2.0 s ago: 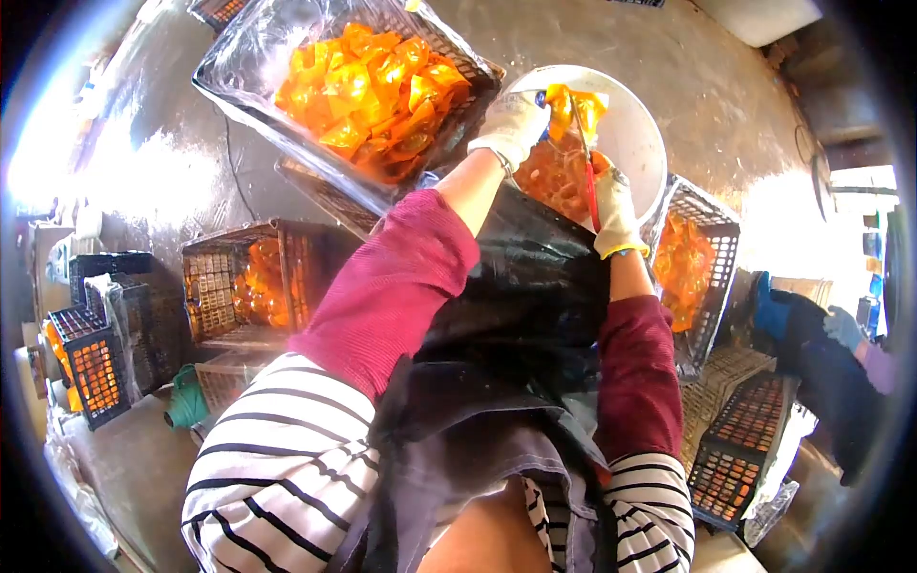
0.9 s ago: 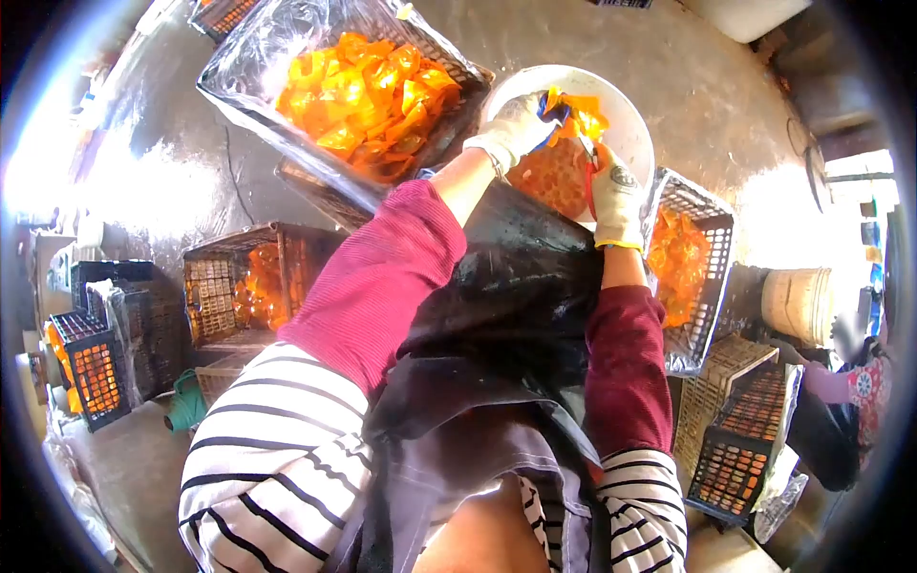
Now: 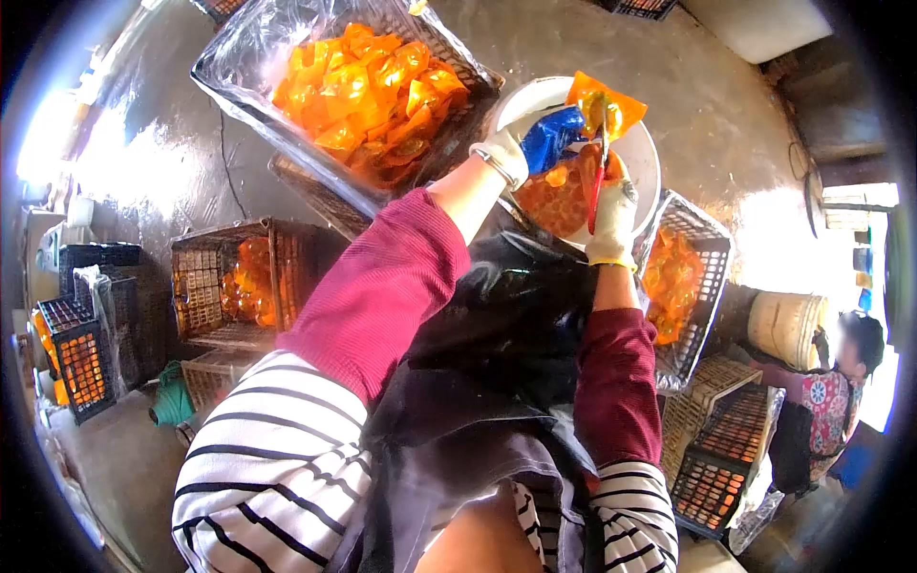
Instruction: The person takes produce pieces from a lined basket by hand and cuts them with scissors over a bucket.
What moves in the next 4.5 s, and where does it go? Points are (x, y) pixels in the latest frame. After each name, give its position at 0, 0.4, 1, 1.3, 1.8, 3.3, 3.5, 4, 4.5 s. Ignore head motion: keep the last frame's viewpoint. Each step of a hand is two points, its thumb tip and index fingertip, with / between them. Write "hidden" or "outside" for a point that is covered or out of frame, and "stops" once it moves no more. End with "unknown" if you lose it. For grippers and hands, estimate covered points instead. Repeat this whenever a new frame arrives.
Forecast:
red-handled scissors: (600, 169) (663, 224) (621, 168) (618, 182) (581, 193) (590, 183) (588, 182) (619, 184) (642, 208)
orange plastic packet: (606, 107) (706, 278) hidden hidden hidden hidden hidden hidden hidden
orange plastic packet: hidden hidden hidden (361, 44) (554, 97) (590, 127) (590, 127) (637, 119) hidden
left hand: (572, 116)/(584, 108) (478, 71)/(465, 59) (355, 70)/(351, 63) (360, 58)/(345, 38) (530, 72)/(550, 77) (562, 106)/(567, 103) (566, 112)/(568, 110) (543, 102)/(552, 93) (368, 92)/(347, 73)
right hand: (602, 165)/(599, 150) (702, 217)/(675, 190) (633, 149)/(606, 144) (620, 173)/(598, 158) (567, 188)/(563, 179) (575, 181)/(573, 180) (575, 180)/(570, 172) (619, 172)/(612, 164) (675, 188)/(641, 162)

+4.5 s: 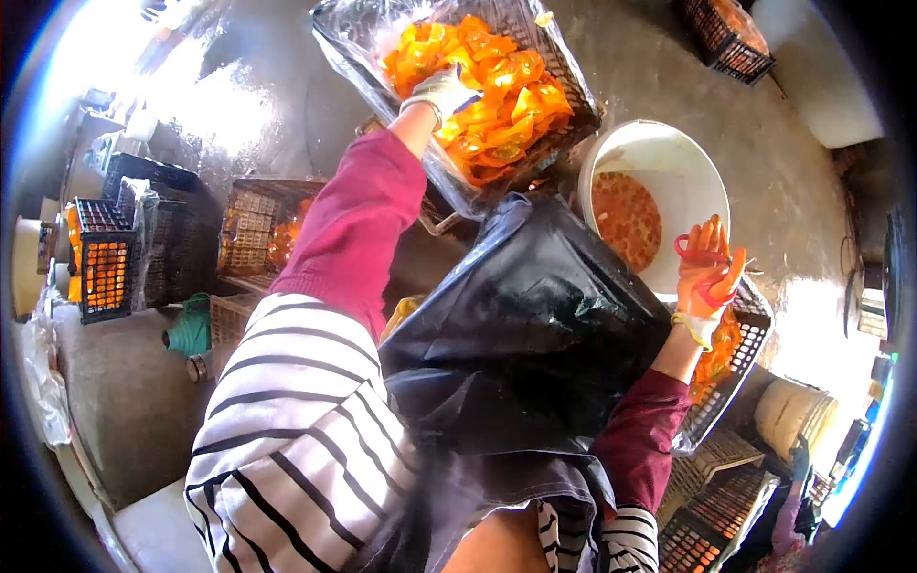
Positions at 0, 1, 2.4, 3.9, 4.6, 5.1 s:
red-handled scissors: (712, 269) (699, 239) (673, 225) (677, 223) (705, 253) (697, 235)
orange plastic packet: hidden (712, 208) (678, 165) (682, 174) hidden hidden
left hand: (478, 87)/(460, 63) (712, 224)/(705, 208) (660, 164)/(658, 157) (670, 183)/(669, 156) (486, 124)/(483, 94) (476, 65)/(471, 46)
right hand: (744, 258)/(721, 226) (700, 225)/(682, 210) (662, 217)/(662, 213) (679, 228)/(680, 217) (738, 242)/(711, 213) (716, 220)/(692, 203)

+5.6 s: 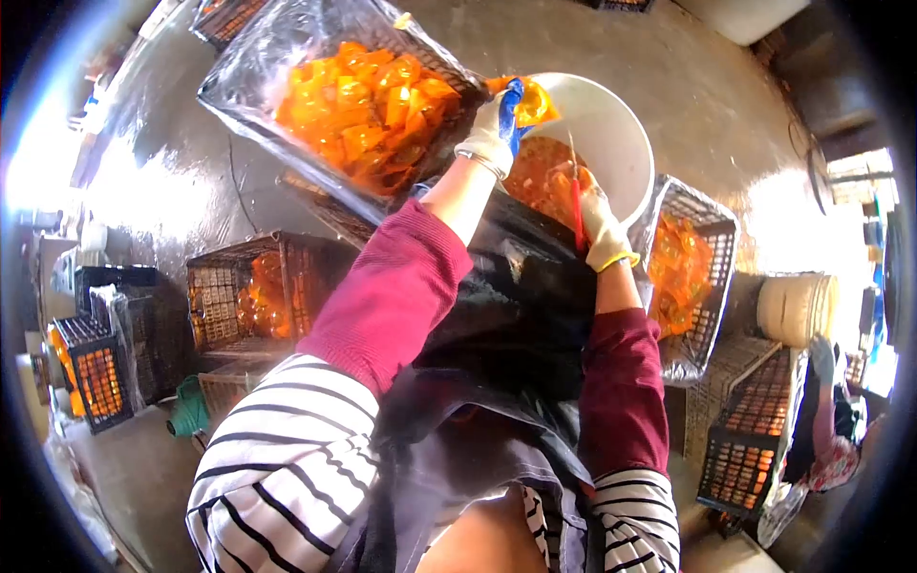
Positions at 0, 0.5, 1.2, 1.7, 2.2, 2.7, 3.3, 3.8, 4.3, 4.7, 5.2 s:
red-handled scissors: (575, 179) (576, 164) (568, 160) (569, 164) (583, 163) (593, 164) (662, 204) (589, 180) (569, 176) (574, 164) (566, 160)
orange plastic packet: (529, 102) (557, 107) (543, 99) (546, 100) (557, 99) (575, 107) (712, 246) hidden hidden hidden hidden
orange plastic packet: hidden hidden hidden hidden hidden hidden hidden (389, 97) (545, 126) (564, 117) (558, 118)
left hand: (517, 82)/(526, 85) (552, 107)/(547, 105) (533, 105)/(524, 91) (533, 96)/(536, 86) (559, 113)/(557, 105) (462, 82)/(464, 73) (377, 137)/(363, 135) (372, 86)/(380, 98) (547, 89)/(560, 89) (555, 118)/(549, 99) (545, 113)/(544, 114)
right hand: (557, 177)/(559, 173) (553, 159)/(554, 152) (557, 157)/(562, 152) (550, 165)/(550, 156) (576, 156)/(577, 153) (596, 164)/(589, 152) (700, 201)/(673, 163) (584, 149)/(571, 142) (553, 173)/(551, 170) (558, 161)/(563, 156) (553, 158)/(551, 156)

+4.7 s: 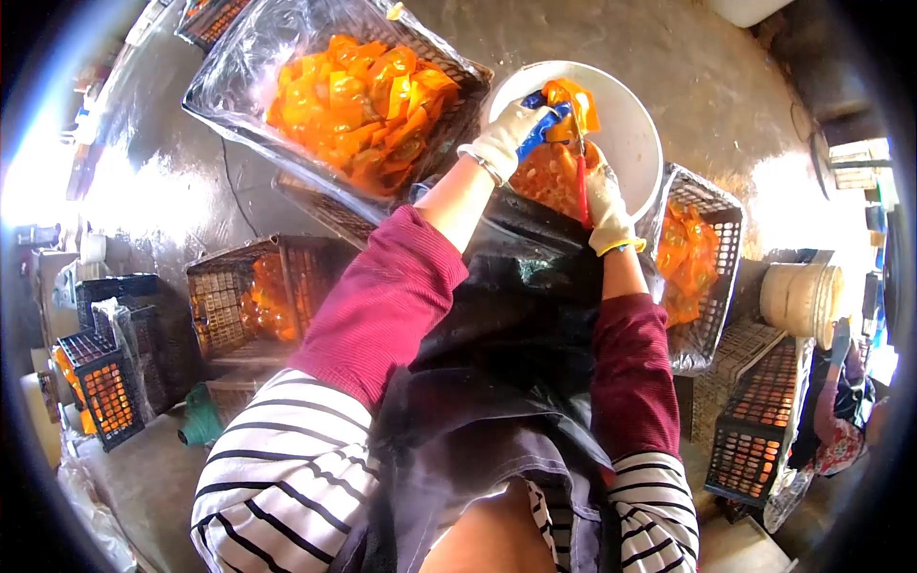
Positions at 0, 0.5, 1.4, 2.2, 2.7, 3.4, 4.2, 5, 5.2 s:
red-handled scissors: (582, 158) (574, 155) (591, 153) (628, 168) (625, 153) (594, 140) (577, 154) stops
orange plastic packet: (570, 109) (564, 110) (589, 102) hidden hidden hidden hidden hidden hidden
orange plastic packet: hidden hidden hidden (389, 77) (298, 110) (573, 115) (559, 98) stops
left hand: (562, 111)/(554, 90) (550, 105)/(549, 105) (529, 92)/(502, 65) (359, 81)/(363, 86) (256, 122)/(276, 107) (573, 109)/(573, 108) (538, 84)/(547, 86) (547, 116)/(534, 118) (537, 111)/(534, 118)
right hand: (565, 154)/(570, 149) (561, 154)/(558, 151) (583, 148)/(562, 147) (662, 140)/(627, 119) (634, 129)/(599, 111) (583, 134)/(578, 128) (563, 154)/(559, 150) (554, 152)/(556, 147) (550, 153)/(554, 143)

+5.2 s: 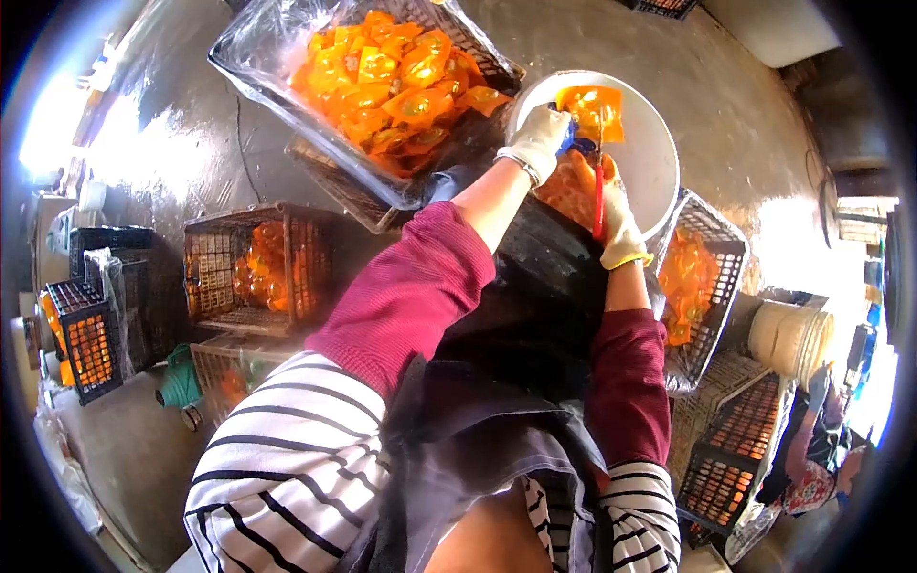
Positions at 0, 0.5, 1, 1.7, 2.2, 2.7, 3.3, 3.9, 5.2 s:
red-handled scissors: (599, 162) (601, 166) (602, 171) (619, 173) (675, 210) (660, 194) (600, 178) (586, 162) (591, 166)
orange plastic packet: (592, 113) (600, 130) (589, 124) (614, 131) (736, 209) hidden hidden hidden hidden
orange plastic packet: hidden hidden hidden hidden hidden (396, 85) (586, 111) (560, 98) (581, 122)
left hand: (567, 117)/(562, 124) (570, 120)/(557, 128) (565, 106)/(562, 101) (601, 124)/(587, 120) (499, 82)/(468, 47) (377, 64)/(391, 69) (572, 83)/(581, 89) (566, 104)/(555, 86) (574, 123)/(569, 95)
right hand: (574, 161)/(578, 152) (583, 166)/(596, 159) (596, 173)/(595, 163) (617, 173)/(615, 166) (704, 195)/(675, 166) (688, 170)/(660, 150) (579, 175)/(575, 167) (583, 158)/(571, 148) (578, 168)/(586, 163)

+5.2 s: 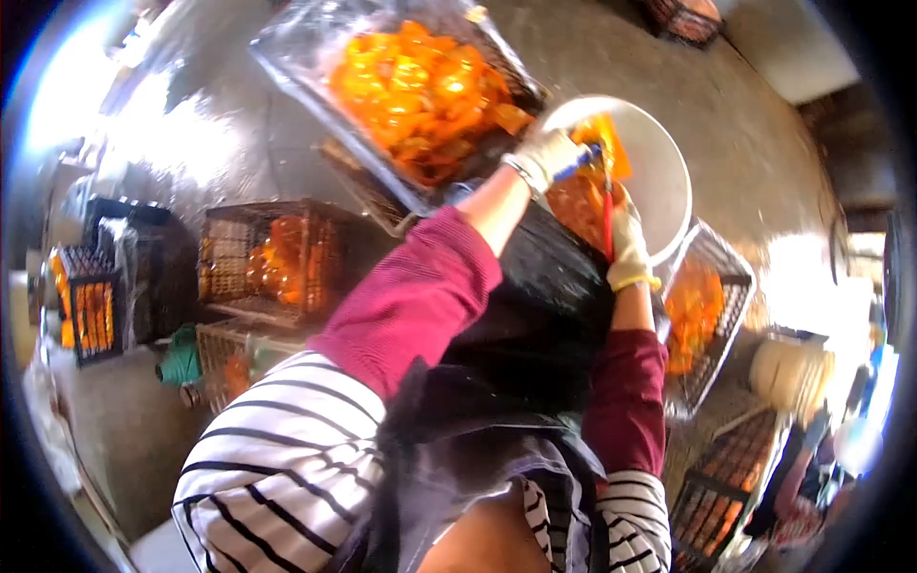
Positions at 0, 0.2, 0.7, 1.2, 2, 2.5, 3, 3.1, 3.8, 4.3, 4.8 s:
red-handled scissors: (608, 191) (613, 194) (612, 194) (625, 198) (615, 195) (617, 192) (633, 188) (634, 188) (705, 261) (682, 221) (623, 200)
orange plastic packet: (602, 148) (605, 146) (607, 147) (622, 153) (611, 145) (615, 143) (623, 135) (624, 136) hidden hidden hidden
orange plastic packet: (512, 119) (512, 119) (512, 119) (512, 119) (512, 119) (512, 119) (512, 119) (512, 119) (508, 102) (505, 90) (596, 104)
left hand: (595, 148)/(592, 121) (590, 149)/(587, 128) (602, 140)/(603, 142) (612, 148)/(610, 140) (607, 149)/(607, 159) (605, 159)/(592, 139) (611, 155)/(598, 148) (615, 161)/(600, 149) (567, 115)/(554, 86) (491, 73)/(499, 78) (585, 87)/(599, 90)
right hand: (595, 192)/(603, 187) (596, 196)/(605, 191) (596, 186)/(589, 190) (608, 195)/(608, 193) (605, 191)/(606, 191) (602, 190)/(607, 189) (612, 184)/(609, 179) (619, 186)/(614, 178) (737, 268)/(718, 219) (712, 198)/(685, 173) (606, 197)/(605, 186)

